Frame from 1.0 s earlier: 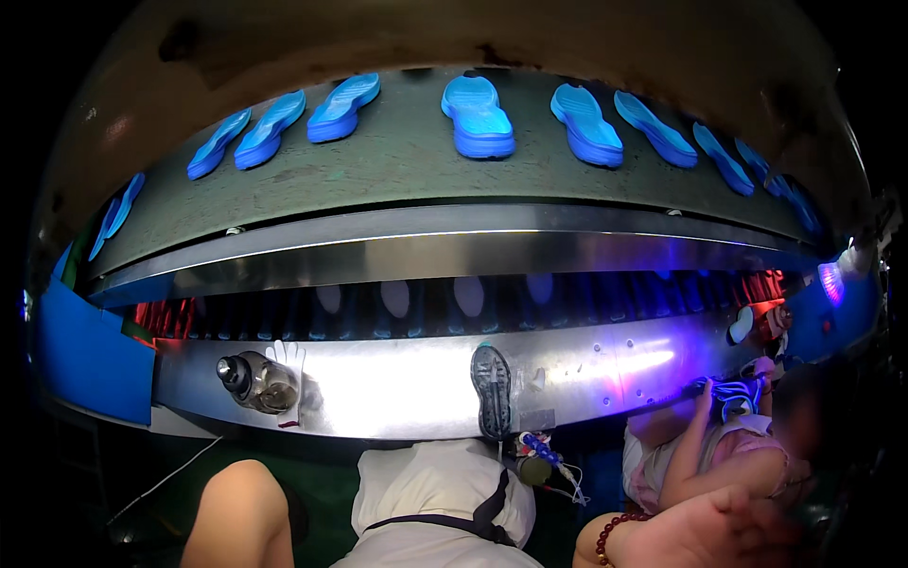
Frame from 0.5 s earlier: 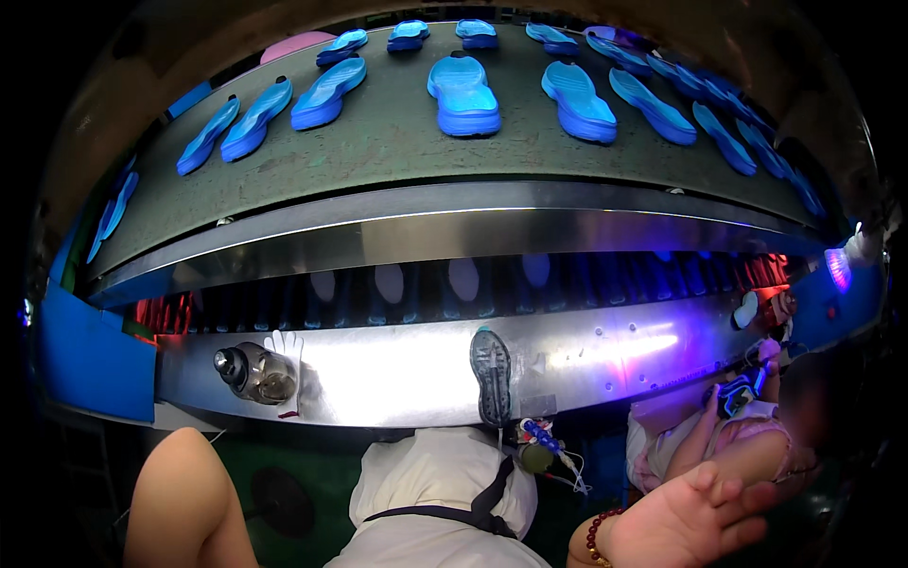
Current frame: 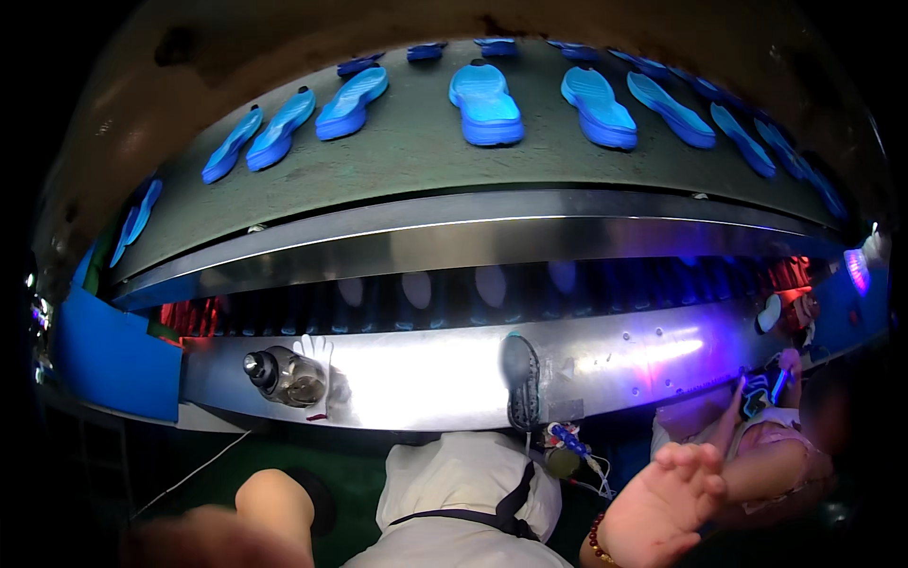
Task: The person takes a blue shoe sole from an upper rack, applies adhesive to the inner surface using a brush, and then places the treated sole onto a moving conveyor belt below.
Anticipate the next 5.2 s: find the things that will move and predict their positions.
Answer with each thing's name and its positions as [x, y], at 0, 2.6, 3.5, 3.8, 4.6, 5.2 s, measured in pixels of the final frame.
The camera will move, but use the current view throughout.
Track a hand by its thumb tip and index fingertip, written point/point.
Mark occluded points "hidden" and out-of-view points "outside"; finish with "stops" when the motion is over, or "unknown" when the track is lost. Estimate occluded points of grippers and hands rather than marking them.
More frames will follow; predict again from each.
right hand: [682, 549]/[702, 473] [533, 414]/[512, 385] unknown

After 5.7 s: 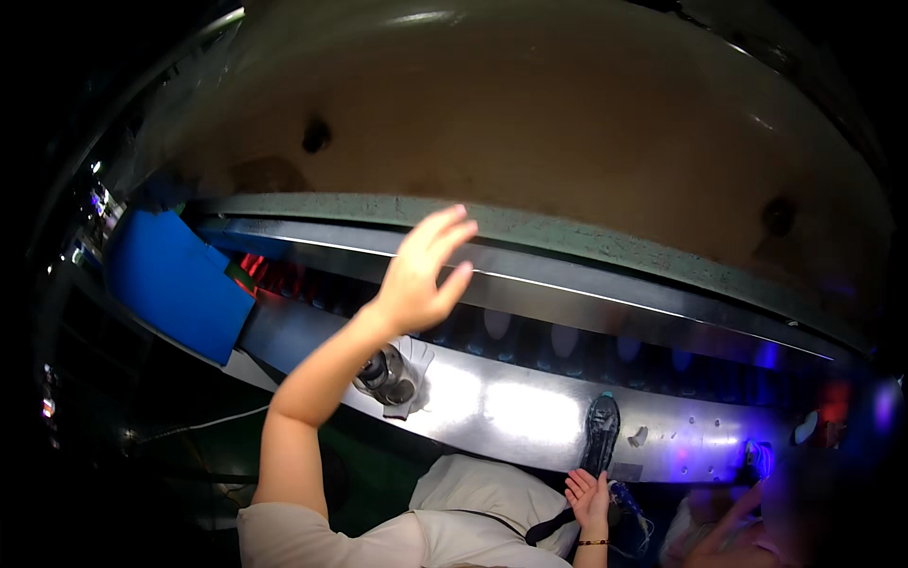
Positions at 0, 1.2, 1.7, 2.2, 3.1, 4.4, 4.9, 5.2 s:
blue shoe sole: hidden hidden [642, 225] [542, 298] [580, 459] [496, 415] [522, 438] [518, 432]
black glue brush with hose: [599, 449] [599, 449] [612, 434] [617, 420] [632, 456] [536, 504] [555, 471] [554, 493]
left hand: [457, 269]/[462, 236] [486, 199]/[483, 180] [627, 251]/[618, 241] [469, 335]/[484, 306] [529, 407]/[592, 427] [458, 376]/[523, 393] [479, 383]/[548, 401] [473, 373]/[560, 399]
right hand: [606, 470]/[577, 470] [600, 482]/[584, 475] [607, 429]/[615, 423] [609, 413]/[612, 407] [632, 455]/[634, 440] [519, 497]/[522, 484] [548, 468]/[549, 446] [549, 490]/[548, 471]

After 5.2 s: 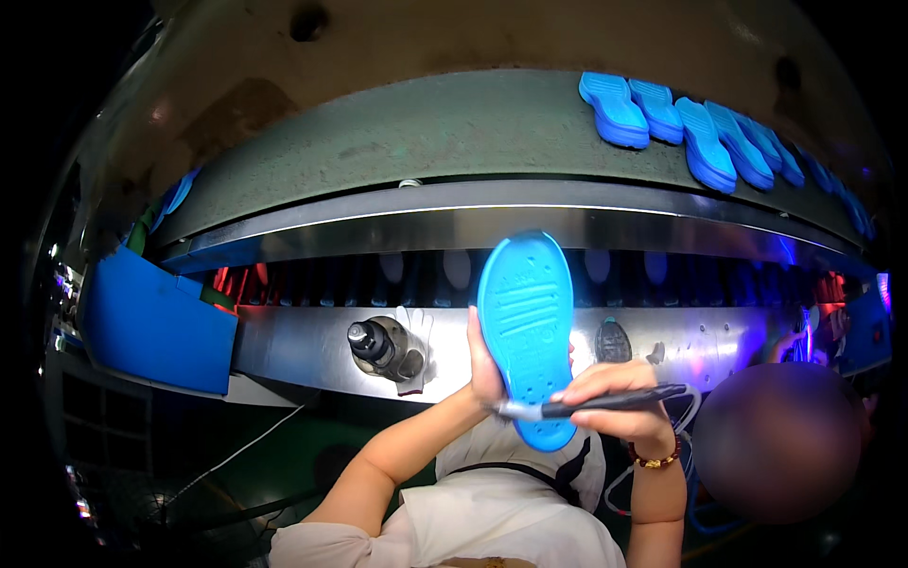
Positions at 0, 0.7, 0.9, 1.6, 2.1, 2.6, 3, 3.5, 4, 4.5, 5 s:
blue shoe sole: [529, 341] [493, 300] [489, 297] [495, 294] [528, 264] [624, 317] [591, 371] [567, 364] [554, 361] [548, 356] [539, 345]
black glue brush with hose: [585, 405] [614, 384] [608, 428] [614, 405] [604, 390] [603, 428] [620, 452] [612, 413] [646, 385] [625, 379] [631, 412]
left hand: [466, 306]/[561, 313] [410, 298]/[517, 264] [406, 295]/[514, 261] [413, 284]/[522, 260] [463, 285]/[562, 262] [563, 328]/[592, 325] [563, 351]/[579, 361] [540, 329]/[558, 348] [502, 330]/[536, 336] [493, 305]/[573, 312] [473, 303]/[565, 298]
right hand: [577, 405]/[571, 384] [599, 411]/[599, 393] [597, 432]/[596, 413] [596, 427]/[595, 406] [608, 398]/[607, 380] [596, 439]/[593, 422] [603, 452]/[598, 439] [615, 427]/[609, 416] [633, 418]/[633, 399] [613, 388]/[614, 369] [603, 434]/[603, 418]

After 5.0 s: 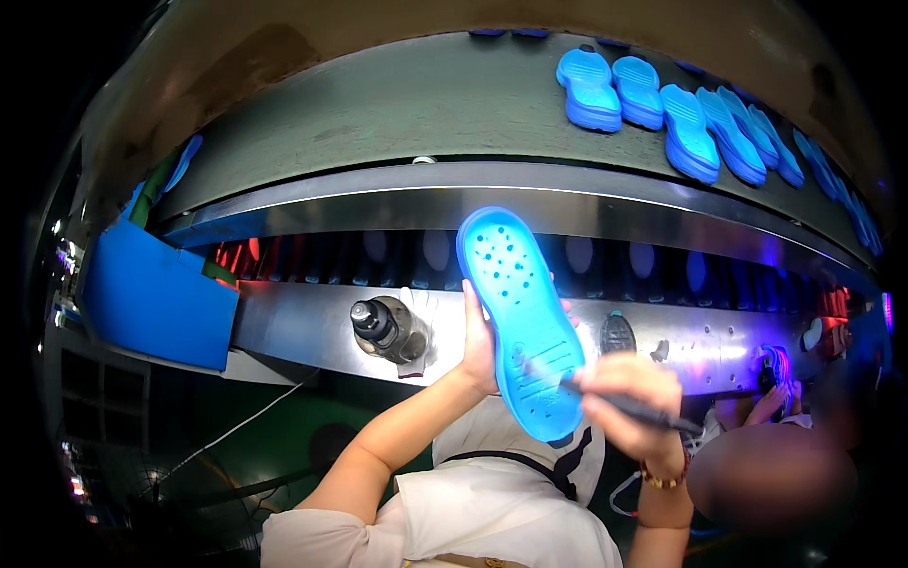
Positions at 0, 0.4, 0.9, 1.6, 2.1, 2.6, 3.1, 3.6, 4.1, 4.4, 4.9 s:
blue shoe sole: [522, 324] [515, 292] [573, 257] [600, 240] [612, 356] [600, 364] [617, 338] [590, 344] [377, 104] stops
blue shoe sole: [589, 89] [589, 89] [589, 89] [589, 89] [589, 89] [589, 89] [589, 89] [589, 89] [589, 89] [589, 89] [529, 168]
black glue brush with hose: [610, 396] [601, 407] [599, 395] [601, 413] [622, 411] [656, 409] [654, 358] [628, 383] [662, 379] [666, 386] [666, 389]
left hand: [459, 279]/[550, 279] [438, 255]/[537, 247] [511, 278]/[565, 276] [520, 249]/[578, 249] [594, 326]/[600, 341] [574, 338]/[576, 348] [564, 318]/[591, 323] [548, 331]/[567, 332] [342, 151]/[387, 127] [593, 124]/[567, 80] [471, 197]/[470, 186]
right hand: [578, 416]/[578, 398] [594, 410]/[596, 391] [593, 402]/[597, 381] [590, 424]/[592, 406] [616, 422]/[609, 412] [644, 421]/[634, 409] [646, 364]/[641, 353] [624, 371]/[630, 353] [677, 390]/[669, 366] [666, 394]/[672, 375] [667, 391]/[670, 378]

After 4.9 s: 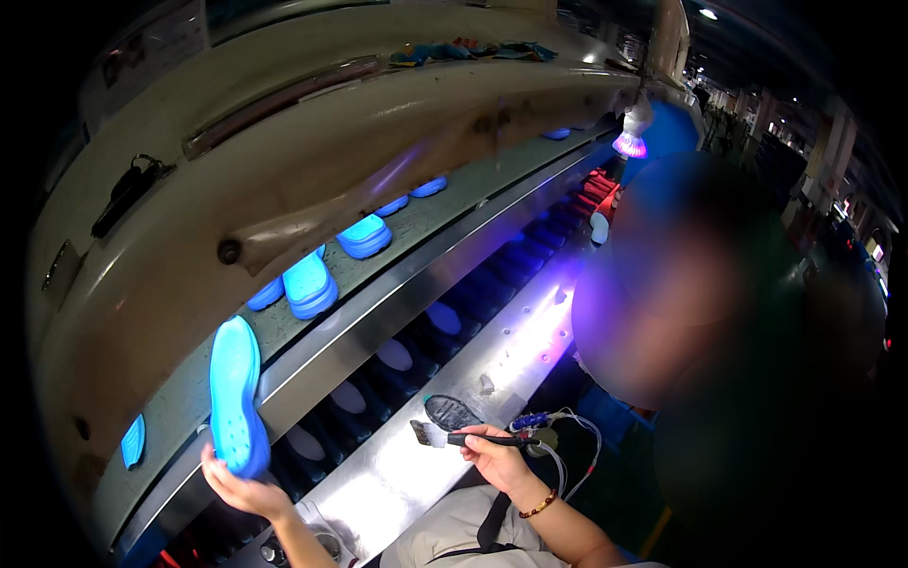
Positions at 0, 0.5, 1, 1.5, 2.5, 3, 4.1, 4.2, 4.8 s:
blue shoe sole: [237, 396] [299, 492] [371, 492] [343, 496] [306, 475] [295, 470] [398, 493] [394, 492] [361, 492]
black glue brush with hose: [468, 439] [457, 427] [390, 422] [429, 515] [441, 509] [448, 500] [468, 502] [473, 498] [477, 494]
left hand: [220, 449]/[217, 440] [273, 515]/[314, 484] [328, 487]/[391, 459] [304, 494]/[357, 465] [271, 497]/[323, 442] [253, 484]/[309, 431] [366, 489]/[404, 470] [360, 484]/[401, 469] [288, 468]/[346, 463]
right hand: [470, 439]/[463, 430] [457, 430]/[445, 421] [384, 424]/[379, 420] [418, 522]/[407, 515] [431, 524]/[417, 517] [451, 512]/[432, 505] [471, 506]/[453, 506] [471, 503]/[452, 503] [483, 504]/[466, 495]

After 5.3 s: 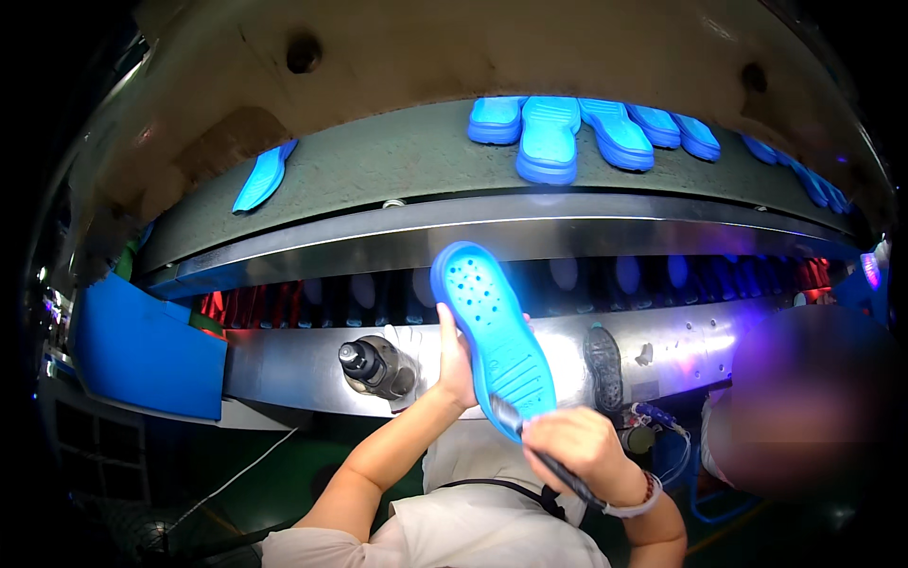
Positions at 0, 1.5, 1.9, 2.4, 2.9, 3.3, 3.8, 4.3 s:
blue shoe sole: [495, 338] [543, 266] [569, 286] [584, 381] [583, 367] [580, 352] [558, 352] [310, 165]
black glue brush with hose: [543, 454] [602, 385] [573, 457] [610, 436] [629, 402] [639, 358] [622, 402] [638, 388]
left hand: [436, 304]/[515, 303] [486, 291]/[532, 285] [507, 280]/[550, 288] [569, 354]/[573, 369] [543, 342]/[566, 358] [537, 337]/[566, 345] [506, 353]/[525, 354] [388, 183]/[410, 165]
right hand: [536, 448]/[533, 439] [591, 395]/[595, 376] [565, 455]/[562, 442] [608, 439]/[597, 433] [623, 416]/[615, 392] [633, 357]/[629, 346] [628, 406]/[620, 395] [645, 388]/[638, 374]

